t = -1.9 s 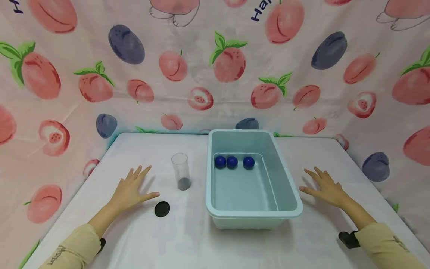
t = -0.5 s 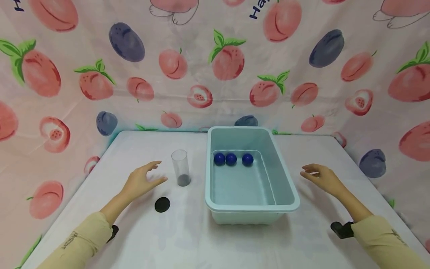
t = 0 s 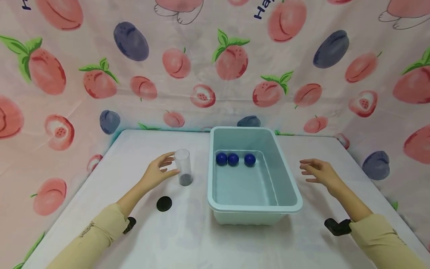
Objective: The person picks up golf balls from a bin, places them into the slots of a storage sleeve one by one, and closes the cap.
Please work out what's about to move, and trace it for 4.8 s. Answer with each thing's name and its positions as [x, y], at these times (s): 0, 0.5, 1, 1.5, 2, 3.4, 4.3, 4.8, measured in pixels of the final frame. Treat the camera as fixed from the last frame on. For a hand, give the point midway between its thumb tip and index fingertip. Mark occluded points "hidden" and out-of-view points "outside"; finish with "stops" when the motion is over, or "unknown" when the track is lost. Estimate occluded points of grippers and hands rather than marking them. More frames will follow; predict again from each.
left hand: [179, 161] [190, 159] stops
right hand: [301, 163] [299, 154] [294, 140] [279, 129] [264, 123] [246, 142] [248, 153] [246, 156]

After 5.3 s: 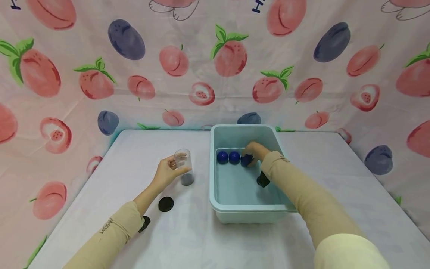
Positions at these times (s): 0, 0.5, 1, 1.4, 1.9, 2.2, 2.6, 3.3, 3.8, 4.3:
clear plastic storage tube: [185, 167] [184, 167] [184, 167] [184, 166] [185, 167] [187, 165] [190, 162] [193, 157] stops
blue golf ball: [247, 160] [245, 155] [242, 149] [238, 147] [235, 142] [233, 140] [232, 139] [219, 136] [214, 136] [196, 151]
left hand: [189, 163] [189, 164] [190, 162] [190, 161] [191, 161] [193, 157] [199, 155] [203, 150] [206, 149] [208, 148]
right hand: [246, 154] [244, 149] [245, 143] [242, 140] [237, 136] [235, 134] [234, 132] [222, 130] [214, 130] [216, 130]

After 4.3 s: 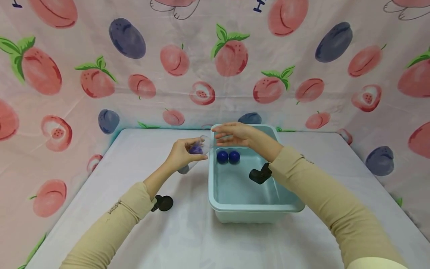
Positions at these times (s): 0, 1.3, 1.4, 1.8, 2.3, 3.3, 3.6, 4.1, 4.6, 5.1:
blue golf ball: [196, 151] [187, 162] [187, 162] [187, 162] [187, 162] [188, 164] [188, 163] stops
blue golf ball: [234, 157] [234, 157] [234, 157] [234, 157] [234, 157] [234, 160] [233, 153] [233, 143] [226, 134] [216, 132]
right hand: [216, 130] [236, 137] [236, 139] [237, 145] [238, 152] [236, 153] [235, 147] [236, 138] [229, 127] [218, 125]

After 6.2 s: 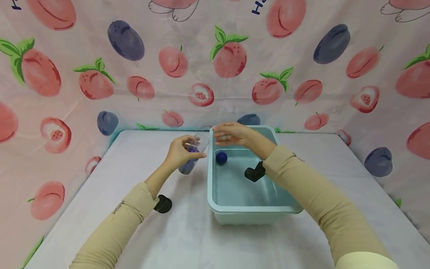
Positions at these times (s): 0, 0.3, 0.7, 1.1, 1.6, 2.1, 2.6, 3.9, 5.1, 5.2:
blue golf ball: [221, 158] [221, 158] [221, 158] [221, 158] [222, 162] [222, 164] [223, 154] [219, 133] [196, 143] [194, 144]
right hand: [215, 129] [222, 132] [226, 139] [226, 149] [225, 156] [223, 159] [225, 149] [221, 126] [207, 128] [204, 129]

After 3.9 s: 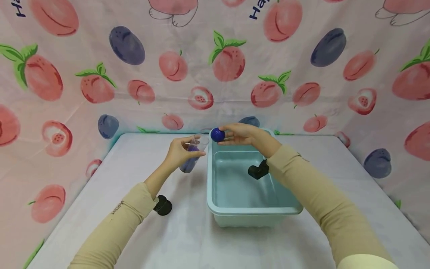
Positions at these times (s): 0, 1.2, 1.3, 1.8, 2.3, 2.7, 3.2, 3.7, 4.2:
clear plastic storage tube: [194, 154] [191, 156] [189, 156] [173, 157] [163, 161] [159, 161] [157, 165] [156, 170] [156, 170]
blue golf ball: [189, 164] [187, 166] [184, 167] [169, 168] [162, 171] [160, 172] [158, 174] [158, 179] [158, 179]
blue golf ball: [193, 152] [190, 158] [188, 159] [172, 160] hidden hidden hidden [156, 172] [156, 173]
blue golf ball: [218, 134] [195, 145] [193, 145] [175, 145] [163, 149] [155, 151] [152, 158] [151, 162] [151, 162]
left hand: [204, 145] [200, 146] [198, 146] [183, 146] [168, 148] [161, 152] [161, 156] [158, 160] [158, 161]
right hand: [220, 129] [207, 131] [204, 132] [188, 136] [160, 152] [149, 168] [143, 200] [156, 199] [162, 206]

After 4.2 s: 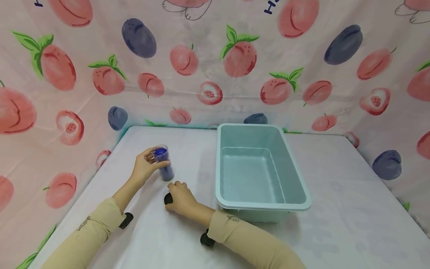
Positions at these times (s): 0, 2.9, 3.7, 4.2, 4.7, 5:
round black cap: [170, 199] [130, 128] [165, 132] [168, 137] [170, 138] [172, 139]
blue golf ball: [161, 155] hidden [161, 155] [168, 150] stops
left hand: [167, 154] [164, 159] [167, 157] [174, 149] stops
right hand: [169, 198] [129, 125] [165, 135] [167, 138] [169, 140] [170, 141]

